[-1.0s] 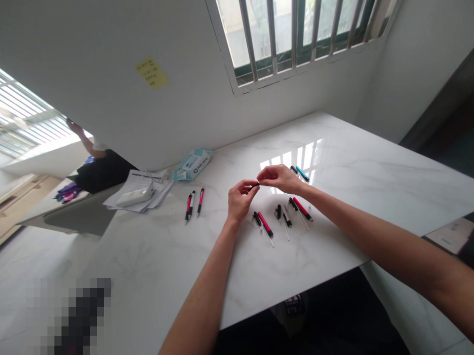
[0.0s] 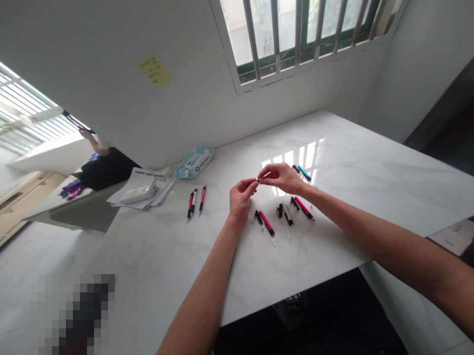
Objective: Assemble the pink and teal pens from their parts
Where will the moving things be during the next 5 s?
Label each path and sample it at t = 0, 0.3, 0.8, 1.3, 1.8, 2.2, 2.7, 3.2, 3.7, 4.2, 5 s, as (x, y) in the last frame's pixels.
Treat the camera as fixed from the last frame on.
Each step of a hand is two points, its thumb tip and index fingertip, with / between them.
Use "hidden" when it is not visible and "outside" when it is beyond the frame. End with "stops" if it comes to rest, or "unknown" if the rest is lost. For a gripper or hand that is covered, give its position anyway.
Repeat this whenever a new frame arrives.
left hand: (258, 183)/(256, 181) (262, 183)/(259, 182) (262, 184)/(257, 182) (260, 181)/(257, 182) (259, 182)/(256, 181) (261, 183)/(257, 182) (261, 186)/(258, 183) (263, 186)/(258, 184) (263, 186)/(257, 184) (263, 186)/(258, 186) (248, 180)/(250, 182)
right hand: (260, 182)/(259, 179) (259, 181)/(261, 182) (261, 182)/(263, 186) (261, 181)/(261, 182) (262, 183)/(261, 183) (262, 184)/(260, 183) (263, 184)/(260, 183) (261, 182)/(264, 187) (262, 184)/(263, 184) (262, 186)/(264, 185) (258, 182)/(260, 186)

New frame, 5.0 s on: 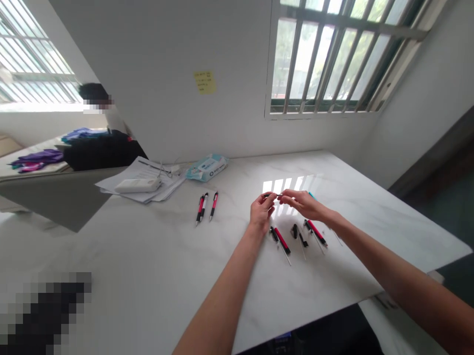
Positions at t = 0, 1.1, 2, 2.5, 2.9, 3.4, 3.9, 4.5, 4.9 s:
black pen grip: (274, 197) (270, 196) (271, 200) (277, 207) (277, 209) (276, 213) (276, 211) (277, 209) hidden
teal pen barrel: hidden (303, 199) (282, 201) (274, 193) (275, 194) (278, 196) stops
left hand: (276, 192)/(273, 194) (280, 195)/(274, 196) (285, 197)/(280, 194) (279, 195)/(276, 192) (279, 197)/(276, 193) (282, 200)/(281, 196) stops
right hand: (284, 195)/(282, 200) (310, 209)/(296, 193) (289, 214)/(274, 190) (308, 203)/(306, 198) (297, 202)/(296, 202) (286, 194)/(286, 187) (285, 197)/(287, 194) stops

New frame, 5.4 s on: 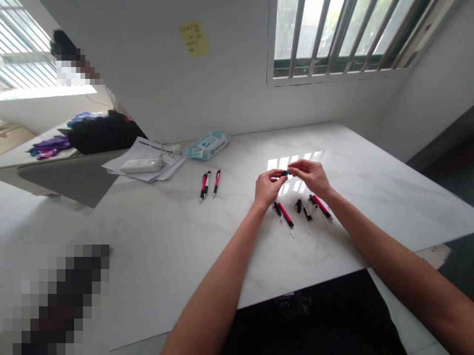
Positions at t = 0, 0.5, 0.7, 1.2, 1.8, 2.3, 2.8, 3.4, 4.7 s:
white ink refill: hidden hidden (305, 181) (299, 179) (289, 158) (300, 156) (308, 154) (296, 160) (288, 168)
left hand: (288, 177)/(287, 173) (286, 176)/(285, 172) (285, 175)/(284, 171) (285, 176)/(284, 172) (285, 178)/(284, 174) (288, 178)/(288, 175) (289, 175)/(288, 171) (291, 173)/(289, 171) (278, 177)/(281, 174)
right hand: (290, 170)/(289, 167) (293, 169)/(290, 168) (309, 165)/(309, 166) (309, 183)/(310, 183) (295, 167)/(293, 165) (293, 166)/(295, 165) (296, 161)/(297, 162) (290, 168)/(290, 169) (299, 165)/(299, 164)

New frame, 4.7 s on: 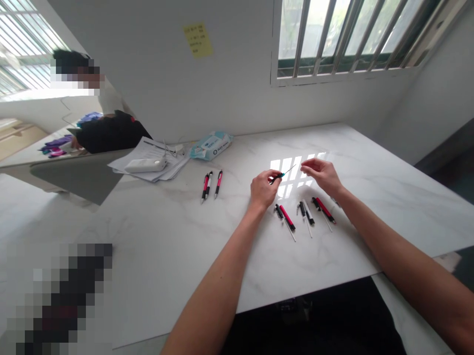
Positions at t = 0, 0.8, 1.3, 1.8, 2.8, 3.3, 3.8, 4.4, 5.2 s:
black pen grip: hidden hidden hidden (289, 175) (304, 169) (298, 178) (292, 180) stops
left hand: (280, 179)/(283, 175) (280, 180)/(284, 178) (284, 181)/(288, 177) (288, 182)/(287, 170) (278, 179)/(283, 177) (284, 183)/(290, 180) (287, 184)/(293, 182) (287, 182)/(288, 181) (289, 183)/(288, 184)
right hand: (301, 167)/(301, 165) (303, 165)/(303, 159) (294, 175)/(292, 169) (292, 176)/(291, 174) (301, 174)/(294, 170) (296, 180)/(293, 178) (294, 177)/(295, 184) (295, 177)/(295, 182) (294, 181)/(295, 183)

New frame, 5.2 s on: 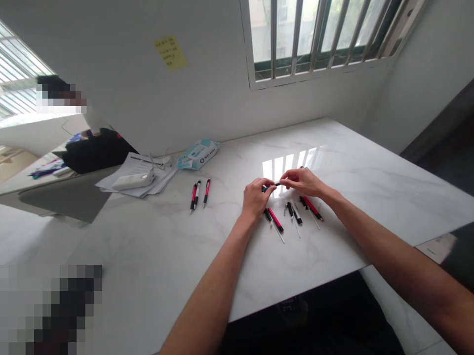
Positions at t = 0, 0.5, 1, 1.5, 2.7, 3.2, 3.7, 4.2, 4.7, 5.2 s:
black pen grip: (277, 183) (278, 185) (277, 185) (279, 184) (263, 184) (226, 193) (222, 195) (218, 198) stops
teal pen barrel: (266, 187) (267, 188) (267, 188) (267, 188) (255, 182) (239, 185) (224, 187) (210, 189) stops
black pen grip: (267, 215) (267, 215) (267, 215) (267, 215) (267, 215) (267, 215) (266, 213) (268, 189) (264, 184) (239, 182)
left hand: (276, 186)/(275, 187) (277, 187)/(276, 187) (276, 187)/(275, 187) (277, 188)/(276, 186) (256, 186)/(262, 184) (219, 189)/(226, 191) (218, 189)/(223, 187) (265, 178)/(261, 183) (268, 185)/(264, 182) (246, 186)/(240, 184)
right hand: (280, 183)/(282, 185) (280, 182)/(284, 187) (280, 184)/(283, 186) (281, 182)/(287, 189) (275, 188)/(276, 185) (275, 215)/(262, 200) (270, 221)/(257, 210) (269, 197)/(264, 185) (267, 194)/(262, 175) (262, 212)/(260, 215)

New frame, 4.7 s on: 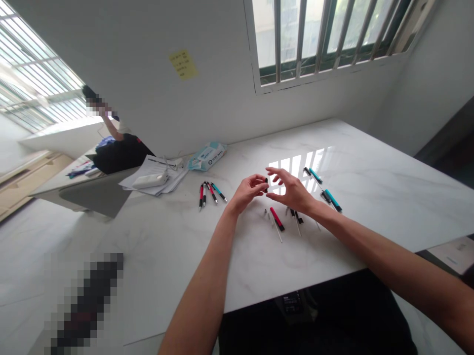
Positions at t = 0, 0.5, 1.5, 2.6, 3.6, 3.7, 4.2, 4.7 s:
black pen grip: (266, 184) (242, 182) (261, 192) (261, 191) (263, 190) (262, 190) (250, 189) (249, 181)
left hand: (269, 185)/(265, 183) (248, 186)/(244, 184) (265, 194)/(262, 193) (266, 193)/(262, 191) (266, 193)/(263, 190) (265, 191)/(261, 188) (250, 180)/(247, 179) (255, 183)/(253, 181)
right hand: (268, 194)/(264, 176) (264, 211)/(262, 213) (267, 190)/(265, 190) (269, 190)/(270, 194) (270, 191)/(277, 199) (269, 191)/(276, 201) (276, 225)/(260, 195) (278, 225)/(263, 200)

